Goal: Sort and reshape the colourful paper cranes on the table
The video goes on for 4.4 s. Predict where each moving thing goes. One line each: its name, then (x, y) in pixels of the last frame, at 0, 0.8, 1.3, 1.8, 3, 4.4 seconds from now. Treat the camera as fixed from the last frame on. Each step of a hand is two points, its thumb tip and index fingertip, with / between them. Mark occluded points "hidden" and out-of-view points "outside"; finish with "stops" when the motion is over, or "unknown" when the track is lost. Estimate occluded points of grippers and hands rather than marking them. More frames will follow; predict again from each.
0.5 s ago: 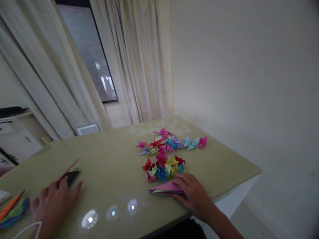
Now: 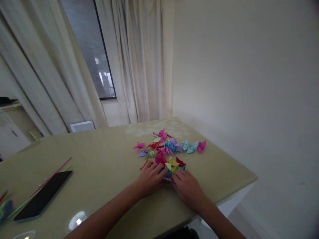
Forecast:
pile of colourful paper cranes: (163, 153) (162, 151) (156, 152) (158, 155) (154, 150) (153, 156)
stack of folded paper triangles: (168, 179) (180, 167) (177, 163) (178, 151) (157, 146) hidden
pink paper pinwheel: hidden hidden hidden hidden (129, 141) (155, 152)
left hand: (165, 183)/(168, 171) (156, 151)/(155, 145) (156, 148)/(155, 141) (161, 145)/(159, 145) (165, 172)/(169, 156) (169, 193)/(172, 164)
right hand: (173, 181)/(173, 180) (168, 138)/(168, 132) (157, 139)/(154, 137) (177, 163)/(171, 152) (156, 142)/(150, 132) (135, 147)/(131, 144)

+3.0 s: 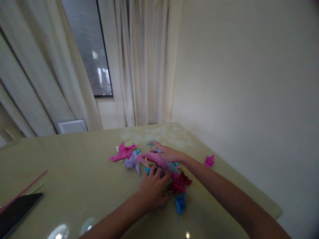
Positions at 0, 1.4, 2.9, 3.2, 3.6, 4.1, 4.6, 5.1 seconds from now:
pile of colourful paper cranes: (155, 169) (155, 182) (146, 177) (151, 175) (151, 167) (142, 167) (142, 178) (145, 171)
pink paper pinwheel: (124, 153) (157, 175) (146, 184) (161, 172) (147, 153) (136, 156) (111, 184) (117, 186)
light green paper pinwheel: hidden (119, 183) (118, 203) (138, 214) (151, 191) (151, 191) (171, 186) (163, 175)
left hand: (167, 198)/(172, 175) (173, 234)/(178, 189) outside/(154, 187) (165, 200)/(168, 169) (145, 153)/(143, 141) (124, 187)/(128, 168) (158, 203)/(168, 177) (142, 151)/(141, 144)
right hand: (157, 155)/(149, 141) (131, 165)/(126, 158) (120, 156)/(125, 154) (137, 165)/(136, 152) (185, 191)/(175, 159) (152, 158)/(149, 145) (147, 166)/(139, 159) (170, 189)/(163, 162)

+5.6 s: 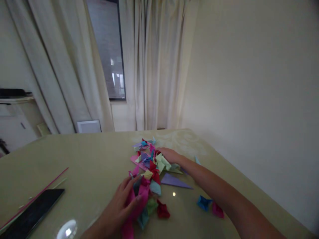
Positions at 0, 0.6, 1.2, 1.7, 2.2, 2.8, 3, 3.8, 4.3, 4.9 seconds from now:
pile of colourful paper cranes: (149, 176) (148, 178) (147, 182) (147, 187) (156, 181) (153, 177) (153, 180) (154, 175) (152, 179) (152, 182)
pink paper pinwheel: (137, 199) (137, 212) (142, 201) (132, 201) (137, 185) (129, 173) (120, 197) (122, 206) (122, 206) (139, 216)
light green paper pinwheel: (163, 163) (153, 153) (143, 164) (164, 181) (176, 167) (157, 154) (159, 158) stops
left hand: (137, 196)/(139, 178) (92, 182)/(86, 174) (140, 214)/(141, 185) (133, 203)/(129, 177) (142, 179)/(139, 159) (139, 167)/(135, 152) (130, 172)/(130, 158) (148, 163)/(149, 146) (140, 171)/(141, 153) (153, 200)/(155, 168)
right hand: (158, 161)/(154, 152) (154, 137)/(151, 136) (127, 160)/(129, 157) (161, 194)/(153, 180) (193, 197)/(190, 163) (162, 165)/(160, 153) (170, 169)/(167, 152) (162, 165)/(159, 156) (172, 181)/(168, 148) (157, 194)/(151, 165)

